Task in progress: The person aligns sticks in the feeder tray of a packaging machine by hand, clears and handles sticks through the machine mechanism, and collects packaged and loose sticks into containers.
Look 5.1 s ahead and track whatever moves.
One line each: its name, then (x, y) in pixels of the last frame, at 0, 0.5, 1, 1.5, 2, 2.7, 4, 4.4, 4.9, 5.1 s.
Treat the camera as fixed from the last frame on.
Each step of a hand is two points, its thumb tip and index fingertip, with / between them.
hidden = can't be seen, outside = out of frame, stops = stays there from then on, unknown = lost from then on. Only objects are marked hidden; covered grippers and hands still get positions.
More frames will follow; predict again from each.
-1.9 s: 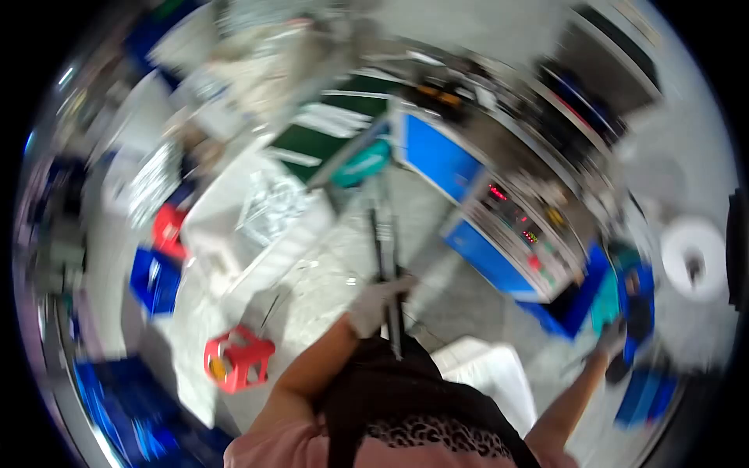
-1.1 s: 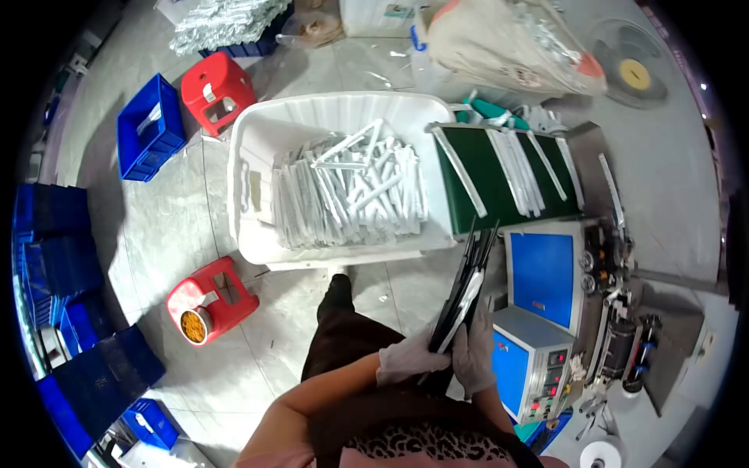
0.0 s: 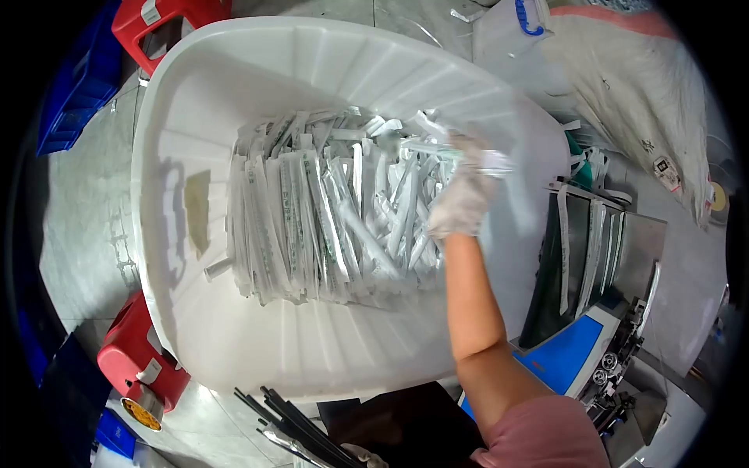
bundle of black sticks: (310, 434) (325, 413) (322, 420) outside outside (613, 451) outside outside outside outside
bunch of white-wrapped sticks: (451, 154) (375, 178) (365, 213) (555, 372) outside (585, 407) (583, 400) stops
long white wrapper strip: (290, 446) (307, 424) (308, 433) outside hidden (622, 449) outside outside outside outside
left hand: (355, 445)/(355, 434) (370, 444)/(370, 432) (377, 453)/(371, 436) outside outside outside/(597, 459) outside outside stops
right hand: (466, 144)/(462, 136) (424, 131)/(426, 132) (356, 213)/(372, 210) (552, 298)/(522, 294) outside (573, 408)/(576, 406) outside/(611, 459) outside outside outside

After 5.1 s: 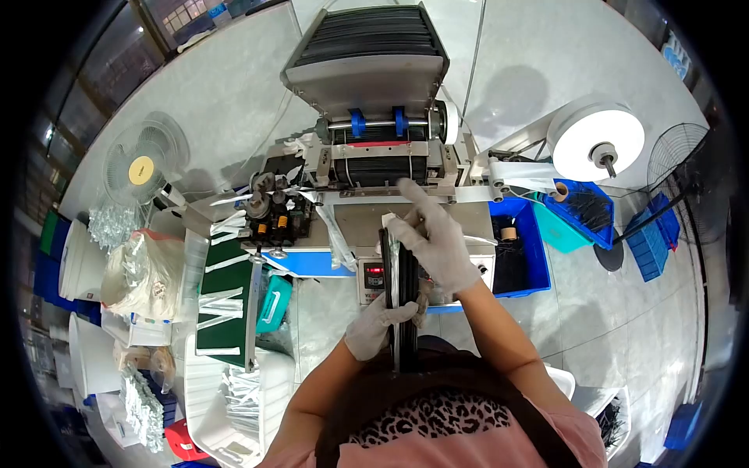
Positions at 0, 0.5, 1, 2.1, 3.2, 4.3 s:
bundle of black sticks: (406, 290) (344, 295) (266, 331) (216, 363) (259, 312) (282, 290)
long white wrapper strip: (394, 281) (356, 301) (293, 220) (187, 287) (283, 306) (305, 304)
left hand: (414, 303)/(427, 295) (357, 309)/(374, 302) (274, 329)/(286, 322) (218, 356)/(223, 349) (270, 309)/(268, 314) (302, 302)/(304, 299)
right hand: (404, 220)/(405, 204) (360, 224)/(356, 214) (349, 175)/(351, 165) (229, 278)/(227, 276) (270, 294)/(287, 292) (283, 261)/(298, 259)

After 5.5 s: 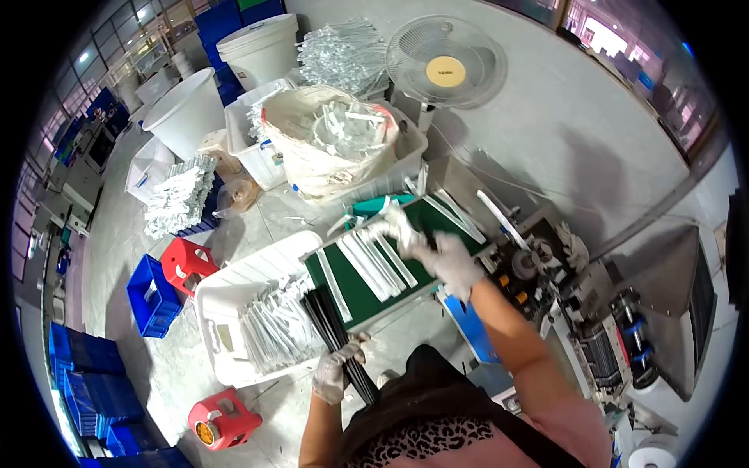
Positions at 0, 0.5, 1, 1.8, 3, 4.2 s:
bundle of black sticks: (337, 342) (299, 286) (316, 262) (330, 279) (537, 424) (561, 417)
long white wrapper strip: (396, 227) (375, 101) hidden hidden hidden hidden
pair of thin black sticks: hidden (365, 123) (367, 158) (374, 262) hidden hidden
left hand: (345, 351)/(354, 342) (316, 287)/(319, 287) (335, 272)/(339, 272) (335, 297)/(355, 291) (539, 431)/(540, 431) (550, 431)/(552, 434)
right hand: (410, 248)/(411, 254) (363, 135)/(377, 112) (372, 99)/(376, 95) (357, 242)/(346, 250) (554, 400)/(544, 377) (568, 430)/(569, 418)

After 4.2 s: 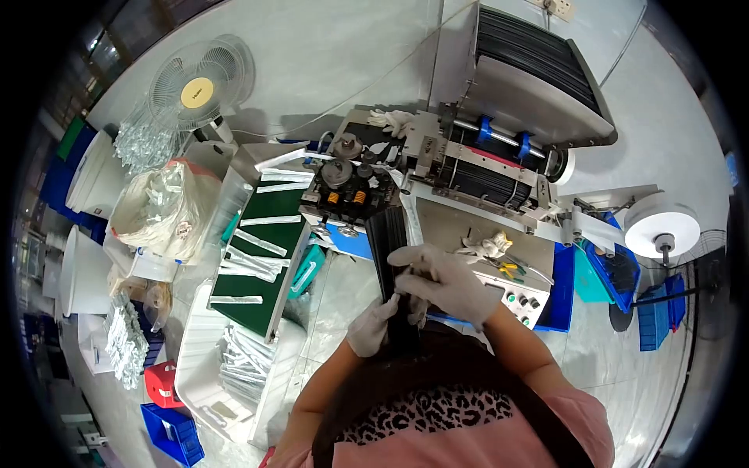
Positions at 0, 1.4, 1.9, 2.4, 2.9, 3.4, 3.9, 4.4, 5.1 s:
bundle of black sticks: (392, 271) (415, 281) (423, 277) (416, 267) outside (526, 52) hidden hidden hidden
left hand: (400, 293)/(419, 294) (417, 304)/(438, 299) (418, 303)/(440, 304) (435, 326)/(444, 324) (439, 306)/(440, 304) (427, 301)/(430, 300) (428, 295)/(429, 295) (422, 297)/(425, 297) (357, 346)/(361, 347)
right hand: (402, 280)/(398, 267) (429, 283)/(417, 264) (433, 291)/(422, 273) (400, 280)/(398, 274) (545, 20)/(552, 7) (533, 56)/(516, 51) (531, 84)/(525, 61) (496, 66)/(497, 51) (409, 237)/(425, 223)

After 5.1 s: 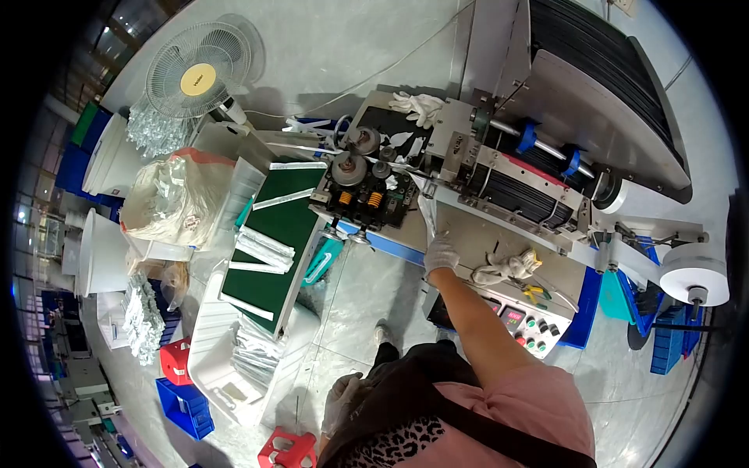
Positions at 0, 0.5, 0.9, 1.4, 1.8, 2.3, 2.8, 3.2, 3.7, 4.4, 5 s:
bunch of white-wrapped sticks: (429, 225) (430, 262) (390, 301) (419, 294) (434, 317) (438, 325) (450, 327) (431, 336) (425, 335) (433, 337) (441, 325)
left hand: (355, 378)/(360, 376) (379, 347)/(382, 345) (381, 285)/(409, 281) (426, 296)/(438, 301) (440, 331)/(453, 342) (431, 326)/(443, 333) (442, 333)/(455, 333) (436, 345)/(445, 334) (441, 348)/(453, 345) (431, 358)/(453, 357) (434, 352)/(452, 353)
right hand: (429, 247)/(448, 231) (424, 279)/(419, 283) (406, 337)/(392, 346) (441, 309)/(449, 304) (440, 301)/(451, 303) (458, 326)/(456, 317) (477, 315)/(472, 323) (432, 363)/(435, 374) (423, 388)/(440, 384) (423, 338)/(450, 338) (433, 343)/(454, 345)

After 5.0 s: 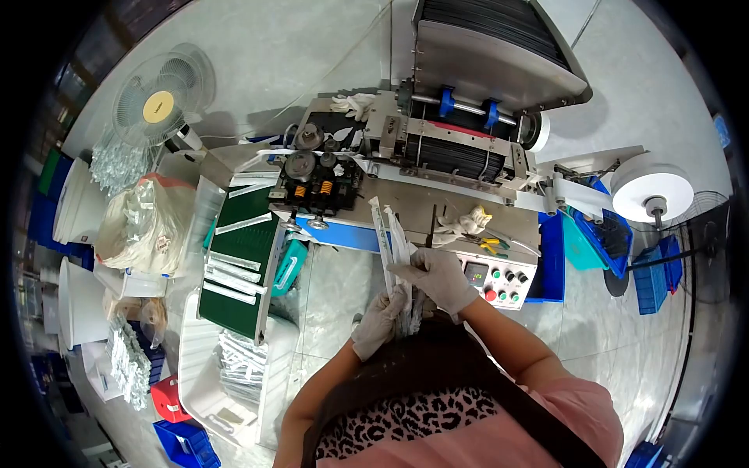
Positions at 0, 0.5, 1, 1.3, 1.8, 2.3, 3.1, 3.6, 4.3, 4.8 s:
left hand: (397, 288)/(415, 289) (408, 304)/(418, 310) (413, 298)/(420, 290) (422, 301)/(422, 282) (420, 295)/(423, 294) (409, 313)/(416, 302) (424, 295)/(432, 308) (403, 264)/(392, 244) (403, 256)/(404, 261) (413, 274)/(417, 275)
right hand: (392, 273)/(414, 278) (399, 297)/(420, 297) (377, 244)/(397, 222) (379, 222)/(402, 210) (384, 234)/(400, 238) (375, 300)/(397, 302) (432, 265)/(425, 234) (402, 274)/(398, 246) (421, 294)/(405, 279) (442, 280)/(427, 277)

